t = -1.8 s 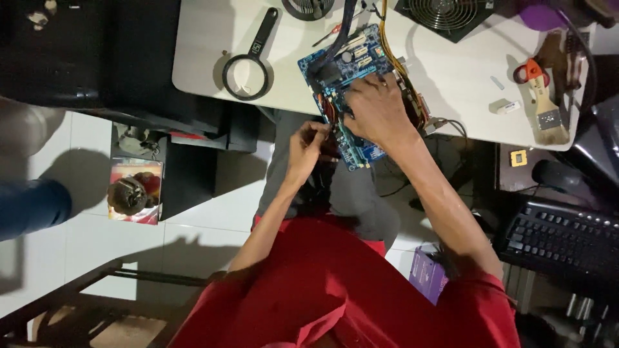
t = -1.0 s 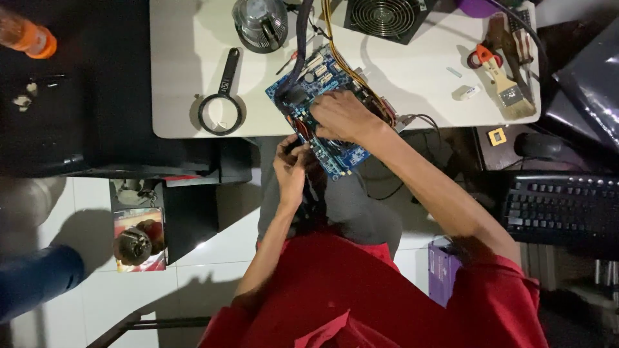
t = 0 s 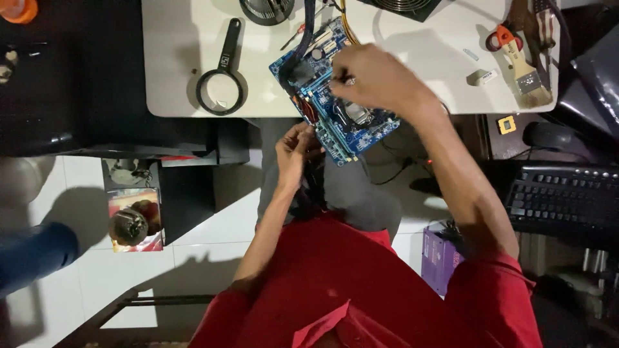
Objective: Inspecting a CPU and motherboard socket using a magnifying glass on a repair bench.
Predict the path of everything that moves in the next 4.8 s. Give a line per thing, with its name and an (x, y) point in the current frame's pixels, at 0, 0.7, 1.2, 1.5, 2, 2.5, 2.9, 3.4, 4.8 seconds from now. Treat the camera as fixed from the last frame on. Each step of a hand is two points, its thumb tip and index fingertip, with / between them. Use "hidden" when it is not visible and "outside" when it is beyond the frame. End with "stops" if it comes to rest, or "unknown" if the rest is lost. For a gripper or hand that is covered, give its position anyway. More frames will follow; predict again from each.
black cooler mounting ring: (358, 101) (406, 66) (440, 42) stops
left hand: (309, 129)/(316, 129) (310, 145)/(310, 137) (311, 121)/(330, 103) (318, 115)/(335, 108) (321, 112)/(322, 113) (315, 102)/(349, 101) (314, 107)/(352, 96) (352, 115)/(367, 95) (369, 105)/(353, 85)
right hand: (334, 83)/(337, 83) (413, 33)/(409, 27) (325, 169)/(350, 122) (320, 162)/(344, 122) (328, 153)/(342, 119) (328, 151)/(348, 112) (349, 124)/(356, 118) (363, 135)/(366, 134) (375, 139)/(387, 135)

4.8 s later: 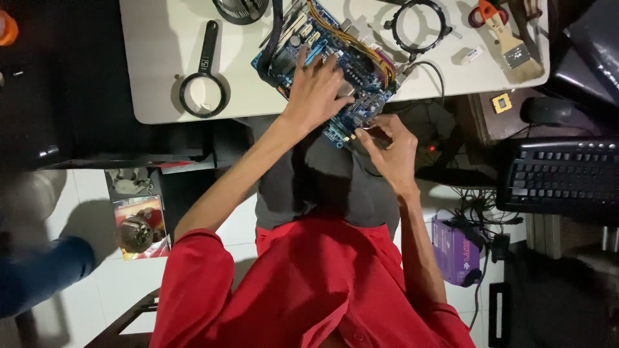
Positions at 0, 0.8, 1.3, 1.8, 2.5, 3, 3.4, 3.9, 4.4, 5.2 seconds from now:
square silver and gold CPU: (345, 90) (345, 90) (345, 90) hidden hidden hidden (366, 88) (369, 106) (369, 108) (367, 113)
left hand: (354, 97)/(336, 78) (346, 99)/(333, 87) (341, 97)/(331, 92) (339, 139)/(327, 114) (337, 138)/(323, 116) (345, 133)/(329, 107) (316, 83)/(357, 89) (323, 93)/(360, 99) (316, 88)/(359, 84) (318, 114)/(362, 105)
right hand: (358, 130)/(371, 125) (370, 116)/(385, 114) (359, 100)/(363, 96) (351, 96)/(342, 88) (339, 100)/(336, 82) (337, 95)/(337, 71) (365, 100)/(388, 71) (363, 118)/(375, 82) (368, 118)/(378, 88) (359, 124)/(377, 91)

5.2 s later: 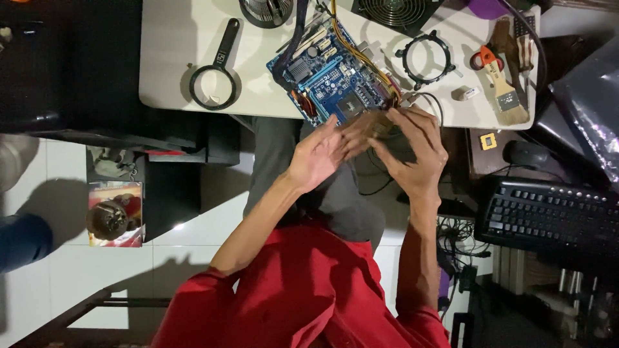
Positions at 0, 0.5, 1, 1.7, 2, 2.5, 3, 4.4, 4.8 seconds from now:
black magnifying glass: (217, 73) (217, 73) (217, 73) (217, 73) (217, 73) (217, 73) (217, 73) (221, 71) (291, 43)
square silver and gold CPU: (378, 126) (418, 121) (409, 121) (400, 121) (391, 114) (387, 121) (382, 127) (293, 154) (302, 122)
left hand: (330, 120)/(369, 120) (390, 147)/(386, 93) (411, 141)/(423, 99) (405, 136)/(414, 106) (390, 129)/(397, 103) (386, 136)/(394, 105) (378, 139)/(383, 112) (297, 168)/(289, 143) (308, 138)/(298, 110)
right hand: (369, 135)/(392, 107) (435, 130)/(409, 112) (423, 127)/(400, 119) (415, 124)/(387, 119) (398, 163)/(413, 108) (376, 178)/(385, 114) (377, 188)/(377, 119) (237, 58)/(221, 58) (314, 61)/(316, 36)

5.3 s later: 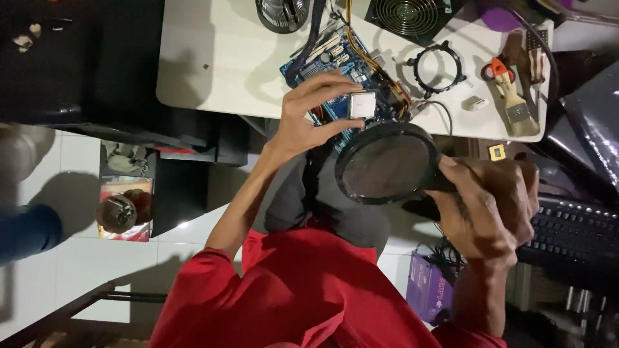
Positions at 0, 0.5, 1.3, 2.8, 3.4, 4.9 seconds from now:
black magnifying glass: (406, 166) (424, 187) (424, 190) (417, 184) (412, 182) (386, 117)
left hand: (363, 125)/(357, 89) (370, 127)/(367, 92) (371, 128)/(369, 93) (365, 124)/(364, 93) (362, 123)/(361, 92) (342, 129)/(337, 98)
right hand: (431, 171)/(446, 164) (447, 184)/(464, 188) (446, 204)/(464, 194) (436, 190)/(463, 184) (436, 191)/(462, 187) (412, 136)/(427, 115)

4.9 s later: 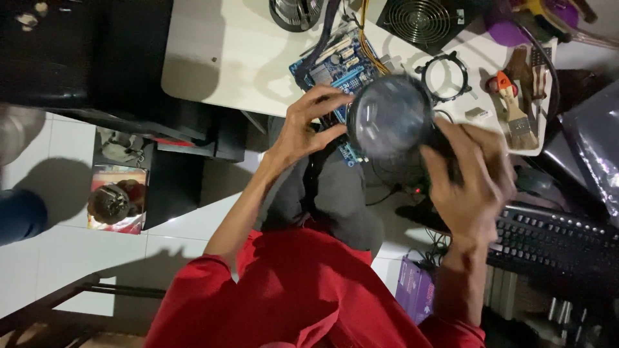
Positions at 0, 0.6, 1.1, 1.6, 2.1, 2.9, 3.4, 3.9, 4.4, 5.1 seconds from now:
black magnifying glass: (401, 122) (258, 62) (240, 58) stops
square silver and gold CPU: hidden (305, 140) (312, 126) (349, 113) (405, 127) (457, 177) (502, 185) hidden hidden hidden
left hand: (352, 131)/(350, 100) (312, 153)/(298, 129) (319, 135)/(309, 112) (358, 125)/(351, 96) (426, 141)/(434, 116) (440, 214)/(459, 165) (400, 232)/(416, 228) (402, 219)/(415, 217) stops
right hand: (424, 142)/(441, 122) (280, 75)/(271, 58) (257, 72)/(254, 55) (378, 80)/(365, 66) (423, 137)/(411, 124) (462, 187)/(476, 163) (498, 186)/(511, 186) (506, 186)/(512, 180) (499, 172)/(514, 169) (496, 163)/(511, 153)

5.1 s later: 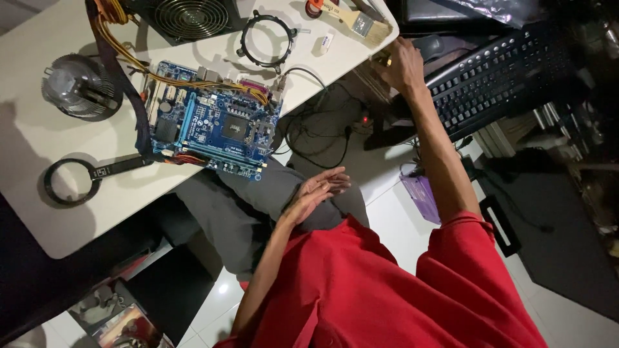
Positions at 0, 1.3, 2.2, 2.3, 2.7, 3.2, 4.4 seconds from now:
square silver and gold CPU: (387, 61) (352, 136) (285, 153) (282, 152) (279, 147) (264, 129) (243, 129)
left hand: (330, 184)/(343, 169) (334, 141)/(338, 134) (288, 163)/(278, 137) (285, 163)/(275, 136) (277, 155)/(265, 131) (263, 144)/(252, 122) (242, 147)/(225, 110)
right hand: (376, 62)/(379, 44) (346, 150)/(375, 110) (291, 168)/(299, 126) (289, 167)/(296, 128) (286, 156)/(290, 125) (274, 147)/(275, 115) (258, 144)/(258, 111)

